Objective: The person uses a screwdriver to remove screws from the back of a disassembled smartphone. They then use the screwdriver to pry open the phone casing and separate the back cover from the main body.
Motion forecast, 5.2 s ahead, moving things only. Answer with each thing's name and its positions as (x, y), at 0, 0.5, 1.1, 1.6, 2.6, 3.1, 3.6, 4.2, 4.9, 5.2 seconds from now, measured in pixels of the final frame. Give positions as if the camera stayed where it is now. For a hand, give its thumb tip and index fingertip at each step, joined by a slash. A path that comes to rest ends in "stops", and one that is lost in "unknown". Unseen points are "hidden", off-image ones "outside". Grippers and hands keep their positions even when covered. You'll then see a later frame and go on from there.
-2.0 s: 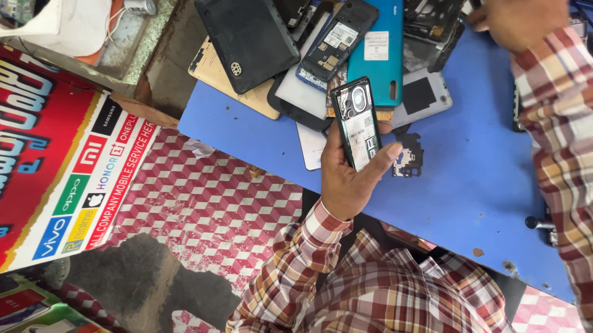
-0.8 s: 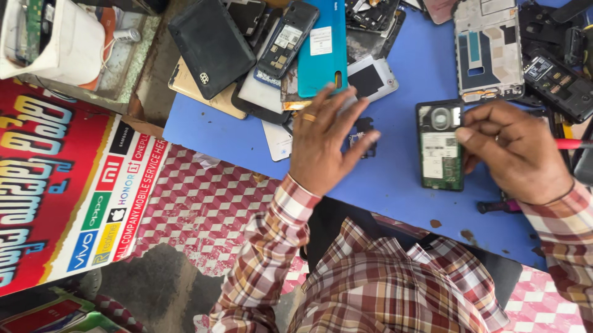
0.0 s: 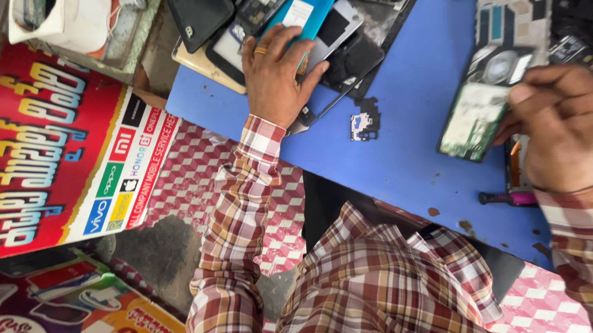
opened black phone with green circuit board: (485, 105) (453, 136) (452, 130) stops
device chassis with blue circuit board: hidden outside (426, 5) (436, 15) hidden hidden hidden hidden hidden hidden
pile of phone covers with teal cover on top: (292, 23) (314, 14) stops
left hand: (328, 60)/(311, 43) outside (394, 44)/outside (398, 42)/outside unknown
right hand: (517, 94)/(518, 87) (457, 122)/(467, 102) (459, 121)/(470, 101) (457, 123)/(471, 103) (462, 123)/(473, 102) (486, 111)/(483, 92) (430, 175)/(454, 103) (441, 151)/(457, 115) (435, 186)/(447, 123) (423, 170)/(439, 119)

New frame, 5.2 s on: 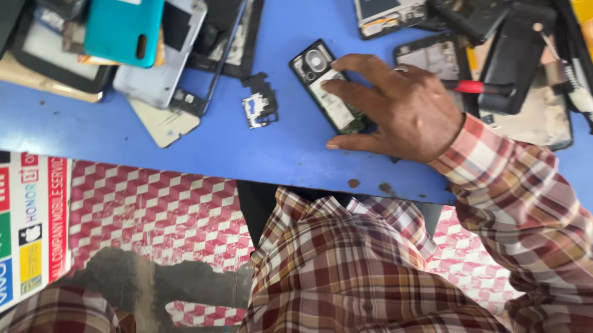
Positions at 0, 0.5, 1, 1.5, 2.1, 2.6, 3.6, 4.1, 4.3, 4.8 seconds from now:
opened black phone with green circuit board: (329, 90) (329, 90) (329, 90) (329, 90) (329, 90) (329, 90) (348, 108) (347, 120) stops
silver phone midframe with blue strip: (391, 13) (391, 13) (391, 13) (391, 13) outside outside outside outside outside outside
left hand: (167, 172)/(111, 158) (170, 180)/(113, 165) (142, 215)/(45, 209) (366, 27)/outside (402, 25)/outside outside outside outside outside outside
right hand: (338, 148)/(337, 88) (348, 131)/(356, 60) (403, 58)/(412, 25) (436, 37)/(463, 13) (432, 58)/(467, 13) (439, 48)/(479, 10) (347, 154)/(346, 87) (393, 95)/(406, 70) (476, 66)/(490, 49) (460, 96)/(476, 73)

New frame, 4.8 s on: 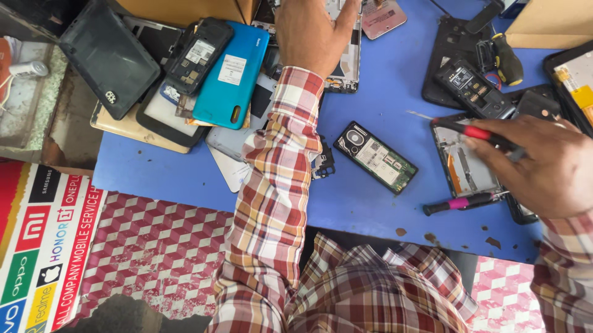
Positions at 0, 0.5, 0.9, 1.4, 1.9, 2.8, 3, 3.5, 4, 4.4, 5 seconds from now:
red and black screwdriver: (477, 132) (461, 119) (496, 74) (494, 68) (496, 74) (525, 77) (529, 77) (521, 81) (528, 77) (542, 83) (547, 85)
silver phone midframe with blue strip: (343, 46) (341, 52) (344, 16) stops
left hand: outside outside (411, 48)/(423, 29) (415, 57)/(419, 32) (411, 54)/(414, 36) (425, 78)/(428, 61) (425, 80)/(429, 63) (424, 82)/(430, 67) (430, 85)/(441, 65) (434, 85)/(443, 65) (436, 83)/(443, 67)
right hand: (467, 143)/(479, 125) (457, 120)/(466, 102) (487, 83)/(494, 67) (479, 85)/(487, 70) (481, 90)/(490, 75) (530, 90)/(530, 86) (534, 91)/(533, 87) (521, 95)/(528, 89) (529, 94)/(531, 87) (555, 102)/(545, 92) (558, 104)/(546, 92)

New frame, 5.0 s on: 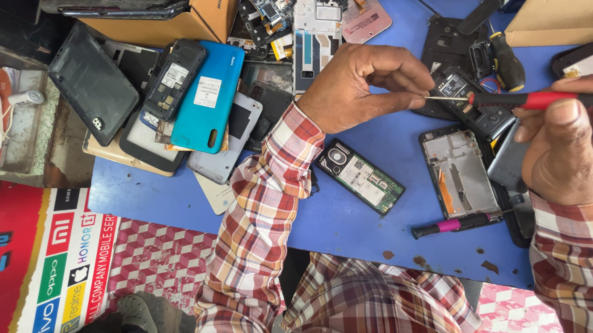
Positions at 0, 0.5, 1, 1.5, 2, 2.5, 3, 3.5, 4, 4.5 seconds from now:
red and black screwdriver: (547, 100) (544, 100) (528, 104) (515, 101) (479, 115) (481, 115) (523, 97) (525, 96) stops
left hand: (420, 103)/(427, 86) (420, 104)/(427, 85) (419, 106)/(433, 76) (404, 98)/(416, 73) (397, 106)/(404, 87) (396, 117)/(400, 100) (414, 137)/(415, 112) (424, 121)/(418, 110) (424, 125)/(418, 109) (428, 118)/(422, 110)
right hand: (565, 116)/(554, 99) (559, 111)/(550, 97) (536, 119)/(542, 106) (516, 112)/(525, 104) (476, 112)/(490, 107) (478, 108)/(488, 107) (541, 99)/(536, 96) (548, 102)/(541, 96) (546, 104)/(542, 98) (552, 101)/(544, 94)

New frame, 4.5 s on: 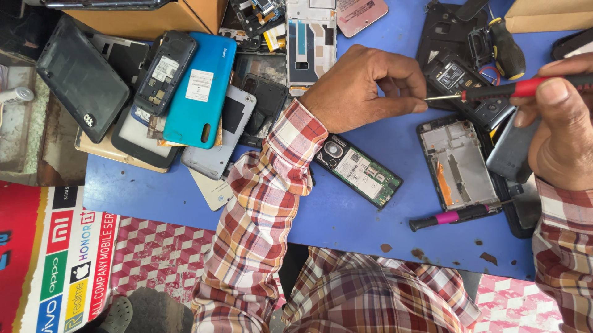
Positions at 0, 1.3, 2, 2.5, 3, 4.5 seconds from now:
left hand: (425, 109)/(419, 100) (414, 107)/(405, 102) (421, 107)/(417, 102) stops
right hand: (552, 90)/(544, 83) (546, 91)/(541, 85) (561, 94)/(550, 85) (554, 99)/(547, 88) stops

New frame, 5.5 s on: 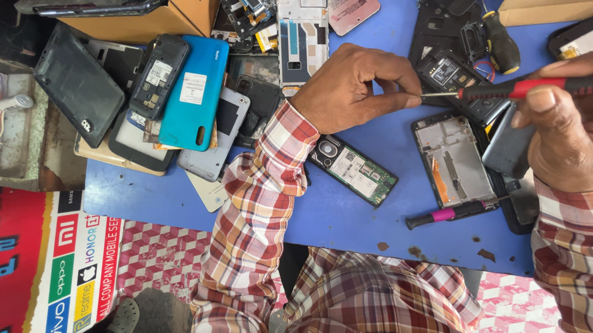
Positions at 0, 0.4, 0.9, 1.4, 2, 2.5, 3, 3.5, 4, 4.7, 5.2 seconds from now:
opened black phone with green circuit board: (353, 169) (353, 169) (353, 169) (353, 169) (363, 170) (346, 127) (341, 148) (341, 148) (341, 148) (341, 148) (335, 135)
red and black screwdriver: (534, 89) (537, 81) (540, 77) (540, 80) (492, 97) (461, 90) (493, 82) (503, 81) (497, 89) (505, 84) (492, 85)
left hand: (417, 102)/(415, 95) (416, 98)/(417, 94) (415, 98)/(416, 91) (404, 90)/(403, 81) (386, 208)/(357, 126) (345, 160)/(375, 93) (376, 138)/(392, 111) (394, 139)/(381, 125) (388, 132)/(379, 125) (353, 102)/(348, 85) (338, 122)/(338, 88)
right hand: (548, 104)/(531, 98) (535, 104)/(543, 81) (539, 98)/(556, 69) (543, 102)/(556, 73) (493, 107)/(510, 87) (465, 99)/(483, 79) (505, 88)/(511, 67) (516, 97)/(512, 85) (507, 102)/(527, 70) (509, 100)/(498, 94) (498, 95)/(488, 92)

